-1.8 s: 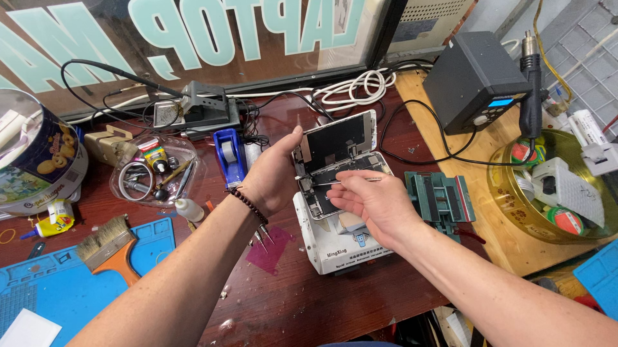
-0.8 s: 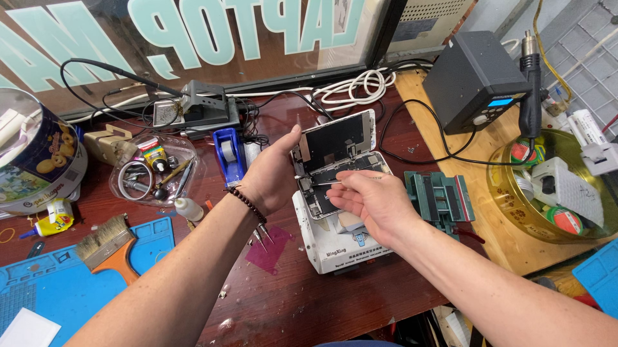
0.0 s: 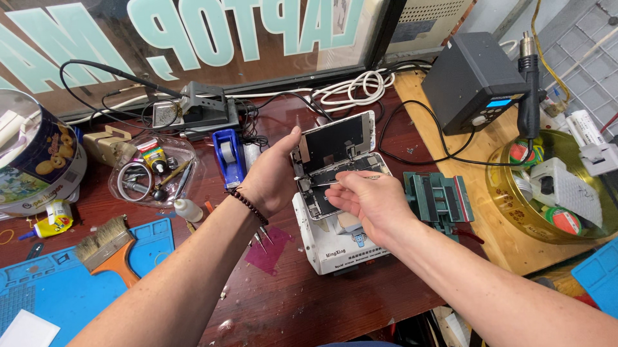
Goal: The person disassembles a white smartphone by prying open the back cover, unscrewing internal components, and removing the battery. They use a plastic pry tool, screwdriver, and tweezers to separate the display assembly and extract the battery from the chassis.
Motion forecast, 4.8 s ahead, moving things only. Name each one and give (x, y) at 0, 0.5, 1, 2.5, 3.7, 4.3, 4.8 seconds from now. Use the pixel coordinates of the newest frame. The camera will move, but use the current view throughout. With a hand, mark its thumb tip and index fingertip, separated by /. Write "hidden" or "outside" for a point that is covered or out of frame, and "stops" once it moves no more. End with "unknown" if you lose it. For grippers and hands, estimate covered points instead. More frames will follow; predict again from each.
white phone display assembly: (336, 140) (338, 141) (334, 138) (133, 234) (63, 296) stops
white phone chassis: (344, 184) (345, 185) (343, 184) (357, 179) (349, 179) (330, 167) (314, 187)
black phone battery: (324, 200) (324, 200) (330, 196) (357, 184) (348, 185) (328, 172) (310, 192)
flat metal pry tool: (345, 181) (345, 182) (349, 184) (228, 199) (394, 137) (389, 143) (393, 155)
left hand: (297, 128)/(322, 137) (298, 128)/(324, 139) (292, 127)/(316, 135) (118, 242)/(135, 234) (302, 194)/(307, 202) (302, 175)/(302, 166) (282, 187)/(287, 182)
right hand: (343, 176)/(337, 179) (344, 179)/(339, 178) (358, 181)/(347, 179) (212, 208)/(216, 223) (386, 145)/(387, 157) (376, 155)/(382, 164) (375, 159)/(376, 171)

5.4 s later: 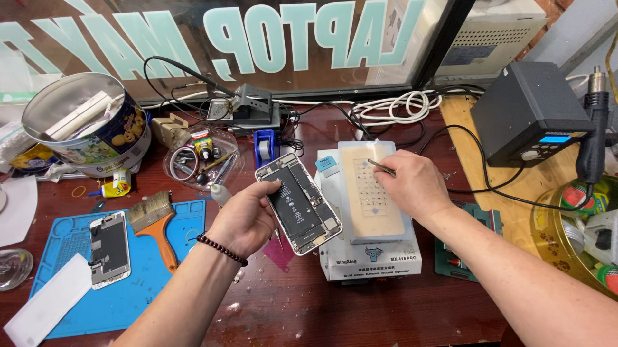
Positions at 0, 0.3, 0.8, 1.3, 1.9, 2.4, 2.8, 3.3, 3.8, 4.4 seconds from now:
white phone chassis: (298, 203) (316, 196) (348, 189) (351, 192) (366, 167) (370, 198) (370, 179) (359, 185) stops
black phone battery: (293, 205) (310, 198) (343, 192) (344, 195) (361, 171) (365, 204) (375, 179) (365, 184) stops
flat metal pry tool: (382, 168) (376, 167) (473, 152) (461, 158) (408, 155) (391, 168) (415, 162) (435, 151) (426, 168) (421, 167)
left hand: (274, 184)/(277, 184) (294, 175)/(293, 176) (324, 164)/(327, 166) (326, 170)/(339, 166) (338, 149)/(342, 146) (341, 180)/(347, 165) (362, 197)/(365, 176) (364, 170)/(368, 168) (366, 177)/(375, 178) (366, 178)/(376, 179)
right hand: (376, 174)/(379, 170) (375, 173)/(380, 171) (457, 153)/(459, 158) (448, 159)/(451, 162) (397, 159)/(383, 168) (394, 180)/(391, 176) (391, 168)/(378, 164) (455, 138)/(432, 153) (416, 166)/(405, 165) (415, 164)/(402, 164)

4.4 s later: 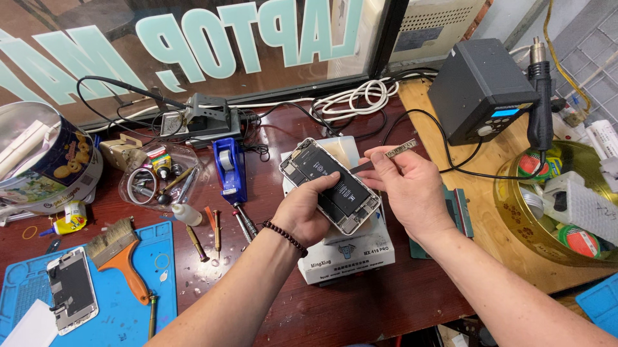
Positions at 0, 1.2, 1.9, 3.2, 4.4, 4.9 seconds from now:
white phone chassis: (330, 186) (327, 190) (328, 192) (331, 194) (335, 171) (329, 173)
black phone battery: (336, 184) (334, 190) (335, 192) (337, 193) (340, 170) (334, 171)
flat metal pry tool: (384, 156) (378, 159) (381, 162) (394, 148) (401, 160) (393, 170)
left hand: (335, 174)/(345, 174) (337, 175)/(338, 174) (338, 174)/(339, 174) (337, 175)/(341, 174) (338, 167)/(340, 159) (343, 163)/(327, 157)
right hand: (377, 155)/(366, 156) (367, 155)/(359, 162) (376, 157)/(369, 168) (386, 146)/(381, 155) (402, 157)/(382, 156) (387, 163)/(372, 167)

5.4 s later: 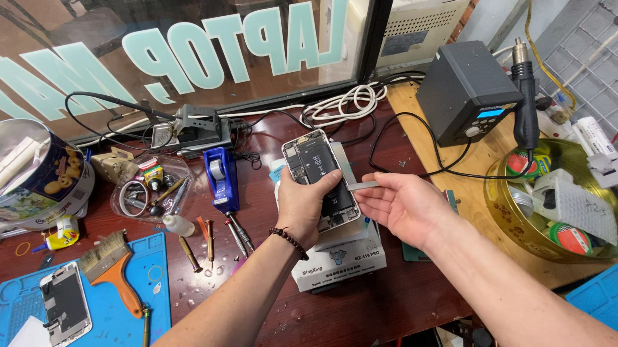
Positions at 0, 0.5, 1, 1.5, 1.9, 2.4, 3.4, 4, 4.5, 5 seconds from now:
white phone chassis: (321, 181) (318, 179) (319, 179) (326, 178) (322, 170) (323, 169) (322, 164) (321, 167) (313, 176) (315, 177)
black phone battery: (326, 177) (324, 176) (325, 175) (334, 174) (327, 170) (329, 171) (333, 157) (339, 152) (348, 144) (366, 129)
flat metal pry tool: (372, 184) (381, 179) (381, 175) (364, 192) (384, 175) (375, 179) (366, 165) (374, 152) hidden hidden
left hand: (338, 173)/(315, 162) (334, 167)/(311, 163) (330, 161)/(315, 160) (310, 144)/(349, 160) (291, 138)/(335, 152) (298, 144)/(337, 160) (305, 134)/(337, 147) (307, 130)/(338, 147) (301, 138)/(329, 160) (306, 135)/(341, 158)
right hand: (378, 174)/(365, 178) (378, 173)/(364, 177) (375, 173)/(363, 178) (375, 187)/(359, 188) (369, 183)/(355, 186) (338, 184)/(342, 187) (338, 190)/(352, 193) (354, 175)/(365, 185) (373, 136)/(389, 145) (396, 98)/(403, 104)

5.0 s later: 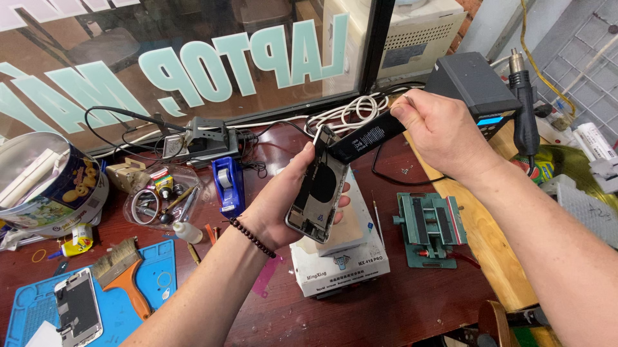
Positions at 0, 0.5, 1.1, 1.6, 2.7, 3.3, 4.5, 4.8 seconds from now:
white phone chassis: (319, 184) (320, 165) (324, 166) (325, 168) (319, 216) stops
black phone battery: (367, 138) (337, 160) (334, 168) (340, 166) (342, 165) (345, 162) (346, 166) (348, 169)
flat metal pry tool: hidden hidden (365, 166) (374, 164) hidden hidden (387, 153) (392, 149)
left hand: (310, 144)/(343, 166) (288, 132)/(335, 142) (301, 136)/(342, 149) (300, 140)/(345, 149) (336, 151)/(341, 150) (327, 153)/(332, 150) (317, 165)/(332, 167) (316, 172)/(333, 169)
right hand: (396, 107)/(403, 113) (341, 190)/(349, 159) (332, 185)/(352, 183) (336, 178)/(352, 181) (345, 192)/(355, 169) (352, 177)/(366, 177) (365, 166)/(366, 168) (370, 162)/(374, 167)

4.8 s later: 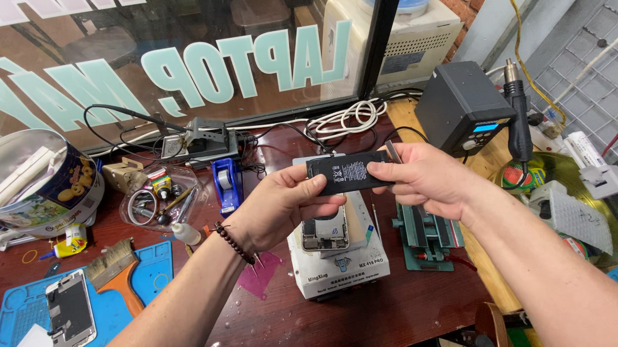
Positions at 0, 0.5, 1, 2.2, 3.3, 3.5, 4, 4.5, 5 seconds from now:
black phone battery: (350, 173) (348, 170) (327, 168) (342, 178) (350, 176) (351, 176) (352, 170) (330, 163) (299, 157)
flat metal pry tool: (393, 153) (389, 141) (399, 168) (387, 155) (392, 134) (390, 134) (397, 135) (382, 149) (374, 140)
left hand: (318, 175)/(335, 172) (319, 166)/(335, 169) (308, 155)/(321, 150) (345, 174)/(346, 178) (340, 169)/(351, 168) (345, 164)/(351, 171) (339, 163)/(343, 163) (310, 155)/(316, 151) (293, 159)/(296, 155)
right hand: (371, 166)/(374, 170) (377, 146)/(373, 165) (367, 174)/(358, 175) (362, 162)/(379, 172) (369, 136)/(377, 150) (367, 137)/(374, 151) (376, 137)/(379, 146) (358, 157)/(359, 160) (364, 140)/(353, 153)

